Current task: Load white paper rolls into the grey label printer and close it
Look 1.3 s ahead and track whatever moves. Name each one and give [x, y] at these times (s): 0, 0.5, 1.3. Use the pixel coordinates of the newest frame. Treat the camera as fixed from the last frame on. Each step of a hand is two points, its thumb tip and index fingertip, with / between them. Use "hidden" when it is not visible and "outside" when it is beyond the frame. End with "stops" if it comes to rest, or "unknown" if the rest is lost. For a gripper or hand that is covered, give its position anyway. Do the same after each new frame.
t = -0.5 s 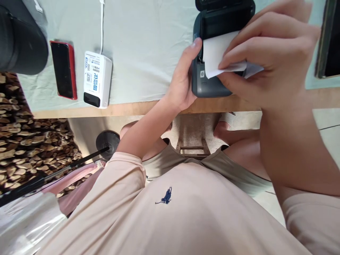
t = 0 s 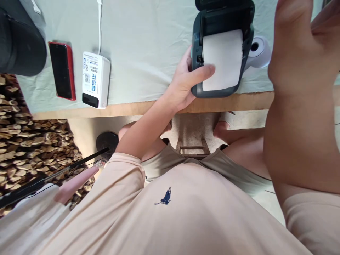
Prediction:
white paper roll with wide core: [222, 51] [223, 58] [215, 89]
left hand: [213, 68]/[222, 39] [202, 65]/[211, 44] [213, 61]/[222, 50]

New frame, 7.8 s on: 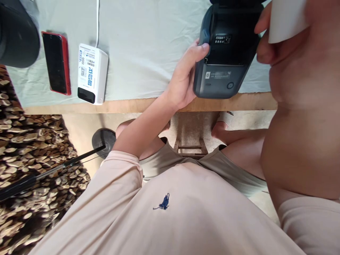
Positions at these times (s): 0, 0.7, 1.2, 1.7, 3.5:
grey label printer: [227, 51] [224, 57] [227, 57] [223, 51] [233, 50]
white paper roll with narrow core: hidden hidden [235, 50] [224, 48] [225, 80]
left hand: [209, 44]/[226, 44] [213, 49]/[220, 44] [215, 52]/[226, 45] [208, 41]/[225, 48] [219, 76]/[219, 17]

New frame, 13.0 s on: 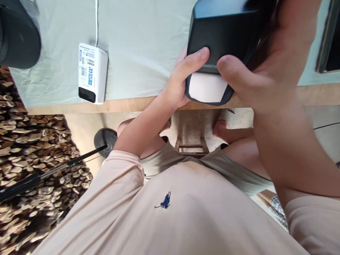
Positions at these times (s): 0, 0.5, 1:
white paper roll with wide core: [208, 86] [213, 82] [220, 69]
left hand: [204, 45]/[220, 33] [213, 51]/[223, 40] [199, 46]/[200, 54]
right hand: [239, 56]/outside [246, 50]/outside [260, 40]/outside

